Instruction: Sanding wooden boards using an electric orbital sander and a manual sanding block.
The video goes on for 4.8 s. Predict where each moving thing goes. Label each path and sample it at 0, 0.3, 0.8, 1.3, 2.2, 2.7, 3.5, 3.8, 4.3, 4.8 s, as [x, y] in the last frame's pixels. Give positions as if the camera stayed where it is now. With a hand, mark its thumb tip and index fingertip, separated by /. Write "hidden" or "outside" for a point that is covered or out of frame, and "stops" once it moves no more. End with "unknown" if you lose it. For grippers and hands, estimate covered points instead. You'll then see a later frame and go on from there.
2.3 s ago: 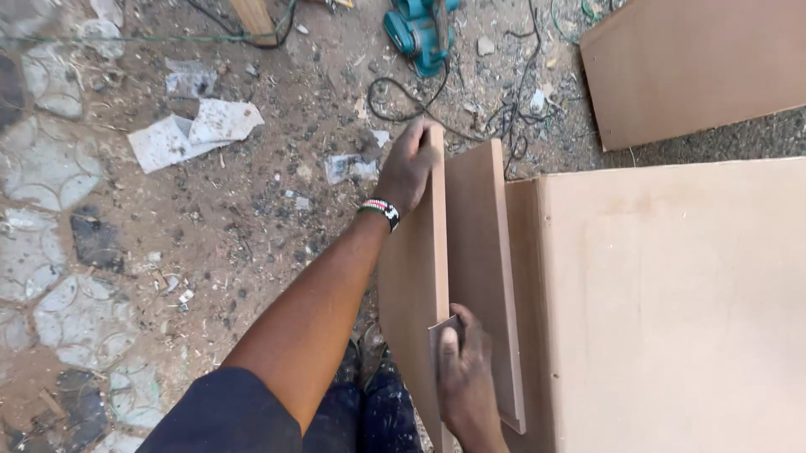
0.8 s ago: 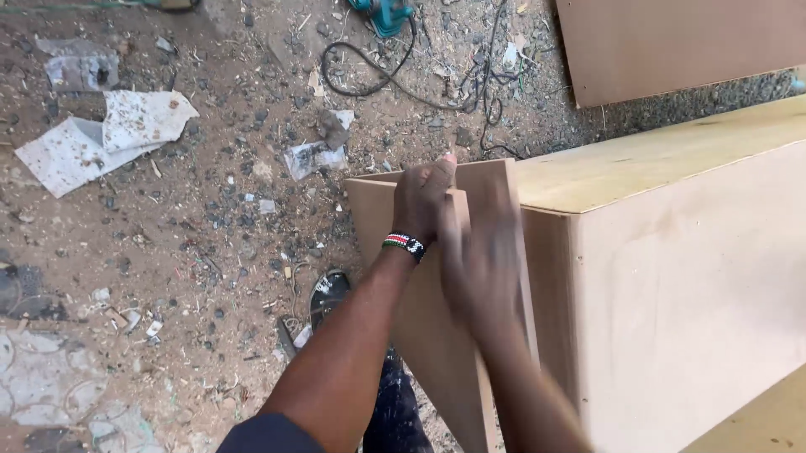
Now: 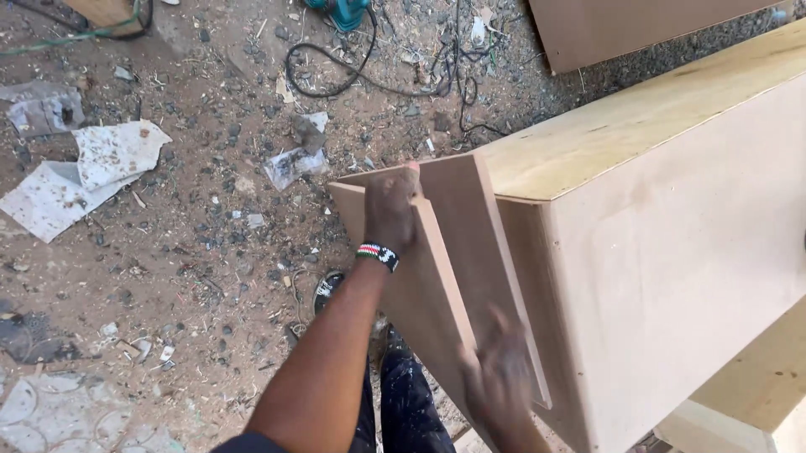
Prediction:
plain MDF board: [422, 283] [420, 309] [424, 313] [420, 305] [424, 306] [414, 306] [409, 291] [453, 298] [479, 287] [476, 283]
folded sandpaper sanding block: hidden hidden [442, 225] [494, 419] [498, 448] [498, 441] outside outside outside outside
left hand: [406, 159]/[416, 202] [391, 173]/[393, 202] [404, 166]/[409, 194] [407, 172]/[394, 188] [430, 226]/[402, 175] [429, 251]/[392, 198] [440, 241]/[399, 195] [496, 330]/[497, 292] [517, 396]/[543, 353] outside
right hand: [465, 334]/[466, 313] [390, 121]/[395, 100] [429, 228]/[452, 198] [490, 406]/[491, 385] [504, 425]/[504, 423] [499, 411]/[502, 409] [488, 357]/[464, 323] [525, 441]/[517, 432] [604, 437]/[588, 418] outside

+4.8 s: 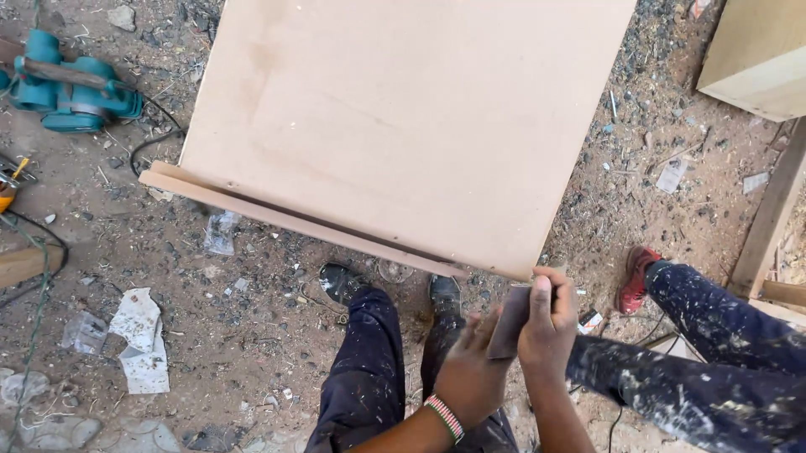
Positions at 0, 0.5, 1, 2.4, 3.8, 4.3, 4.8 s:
folded sandpaper sanding block: [510, 322] [496, 317] [457, 312] [564, 252] outside outside outside
left hand: [496, 360]/[510, 329] [464, 332]/[471, 275] [293, 251]/[265, 204] [528, 284]/[507, 296] outside outside outside
right hand: [546, 279]/[537, 272] [537, 287]/[525, 282] [454, 303]/[471, 275] [583, 242]/[598, 231] outside outside outside

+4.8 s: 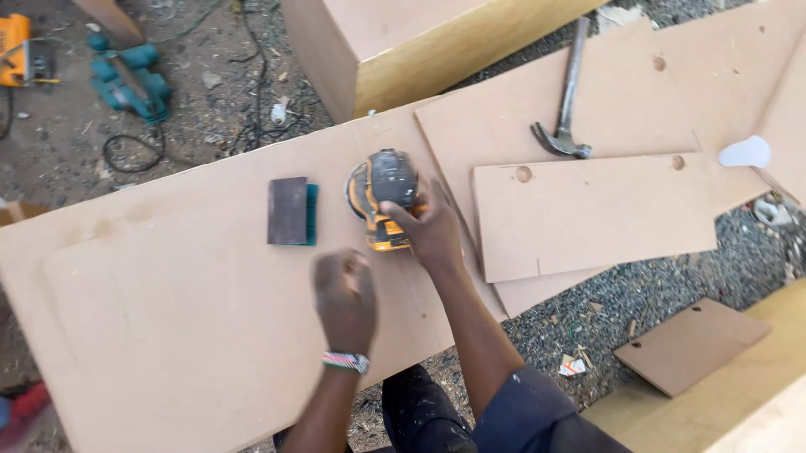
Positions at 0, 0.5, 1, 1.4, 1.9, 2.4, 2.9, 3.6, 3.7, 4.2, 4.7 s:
long MDF panel with two hinge holes: [592, 214] [589, 212] [605, 266] [566, 380] [275, 357] [208, 378] [246, 338] [175, 291] [179, 296] [175, 306] [180, 306]
left hand: [362, 262]/[360, 262] [500, 263]/[468, 257] [508, 330]/[497, 337] outside/[391, 450] outside/[284, 439] [230, 452]/[239, 410] [230, 423]/[240, 374] [188, 406]/[136, 393] [193, 399]/[143, 387] [201, 395]/[143, 386] [205, 398]/[144, 388]
right hand: [394, 210]/[426, 176] [533, 286]/[530, 290] [565, 307]/[569, 307] [487, 445]/[504, 446] outside outside [334, 416]/[347, 436] [295, 378]/[299, 355] [294, 377]/[292, 358] [281, 385]/[278, 366] [280, 387]/[281, 365]

